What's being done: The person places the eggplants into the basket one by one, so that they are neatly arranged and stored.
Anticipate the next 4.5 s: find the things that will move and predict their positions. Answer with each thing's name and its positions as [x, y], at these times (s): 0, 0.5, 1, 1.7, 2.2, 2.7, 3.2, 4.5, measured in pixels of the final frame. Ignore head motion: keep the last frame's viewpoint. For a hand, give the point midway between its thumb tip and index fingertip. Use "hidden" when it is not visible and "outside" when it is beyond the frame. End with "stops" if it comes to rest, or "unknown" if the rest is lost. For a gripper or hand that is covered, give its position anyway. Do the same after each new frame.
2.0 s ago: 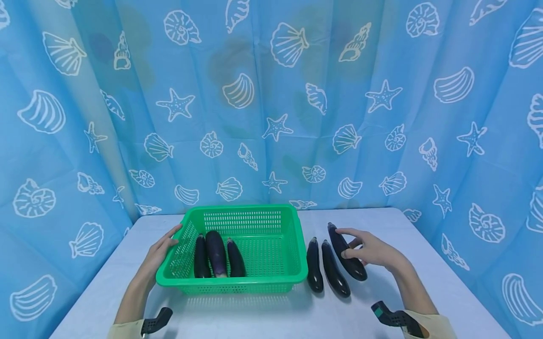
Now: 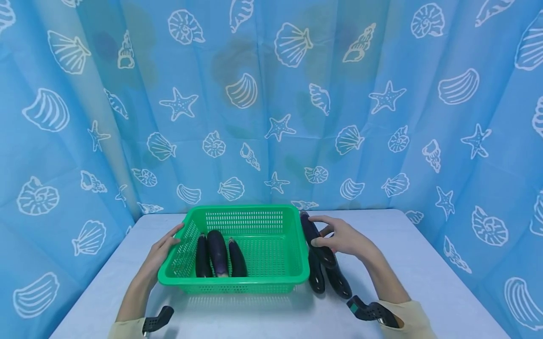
dark purple eggplant: [316, 241] [305, 240] [297, 240] [286, 242] [279, 244] [273, 247] [268, 250] [255, 258]
right hand: [313, 227] [302, 226] [295, 226] [284, 226] [277, 229] [271, 232] [266, 236] [255, 248]

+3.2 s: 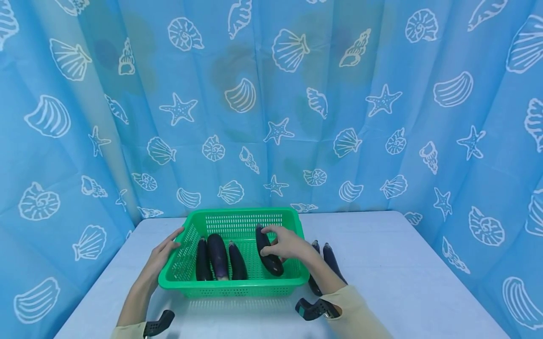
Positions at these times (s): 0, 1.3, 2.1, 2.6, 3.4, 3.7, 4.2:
dark purple eggplant: [267, 252] [255, 260] [249, 263] stops
right hand: [266, 238] [255, 250] [249, 254] [246, 256] [248, 259] stops

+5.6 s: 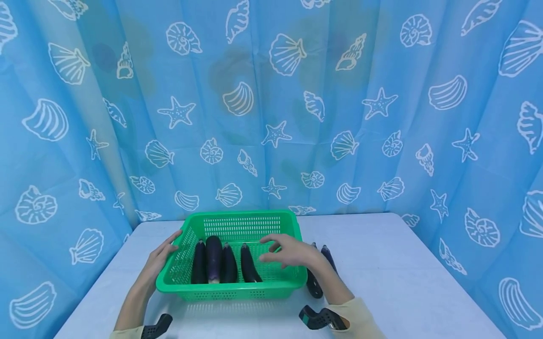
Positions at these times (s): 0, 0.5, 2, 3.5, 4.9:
right hand: [264, 247] [275, 240] [305, 235] [316, 240] [327, 247]

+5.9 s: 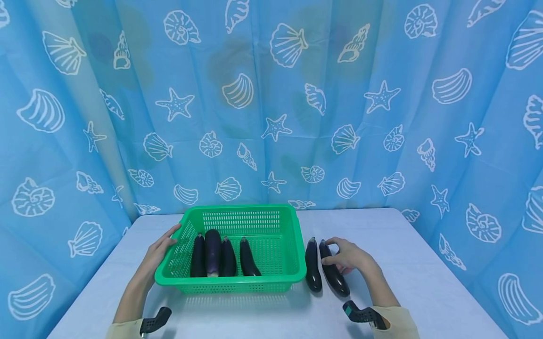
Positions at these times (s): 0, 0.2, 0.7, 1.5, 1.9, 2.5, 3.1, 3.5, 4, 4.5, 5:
dark purple eggplant: [332, 269] [332, 269] [330, 270] [331, 270] [331, 267] [332, 263] [329, 260] [327, 259] [326, 257] [323, 252] [321, 248]
right hand: [327, 249] [326, 250] [325, 251] [326, 250] [326, 247] [326, 244] [324, 240] [322, 237] [322, 235] [320, 232] [317, 227]

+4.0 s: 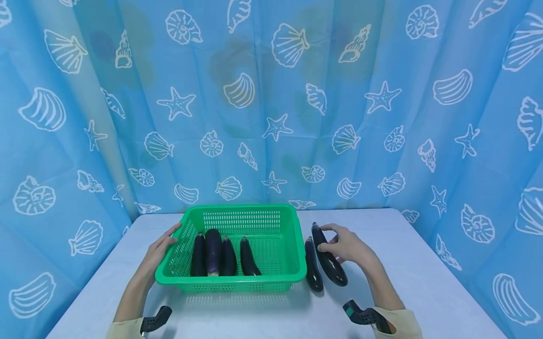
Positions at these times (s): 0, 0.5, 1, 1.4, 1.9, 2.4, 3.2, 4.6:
dark purple eggplant: [327, 256] [324, 252] [321, 247] [317, 244] [311, 241] [305, 241] [296, 241] [282, 246]
right hand: [323, 235] [320, 232] [317, 227] [313, 223] [306, 220] [300, 220] [292, 220] [278, 224]

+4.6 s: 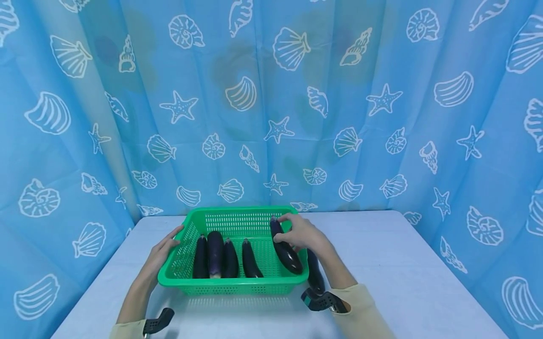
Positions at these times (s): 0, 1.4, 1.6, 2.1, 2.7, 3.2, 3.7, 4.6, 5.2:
dark purple eggplant: [284, 248] [270, 256] [268, 257] [262, 260] [256, 259] [258, 261] stops
right hand: [280, 226] [267, 238] [266, 239] [260, 244] [256, 245] [258, 248] [257, 254] [260, 256] [262, 255]

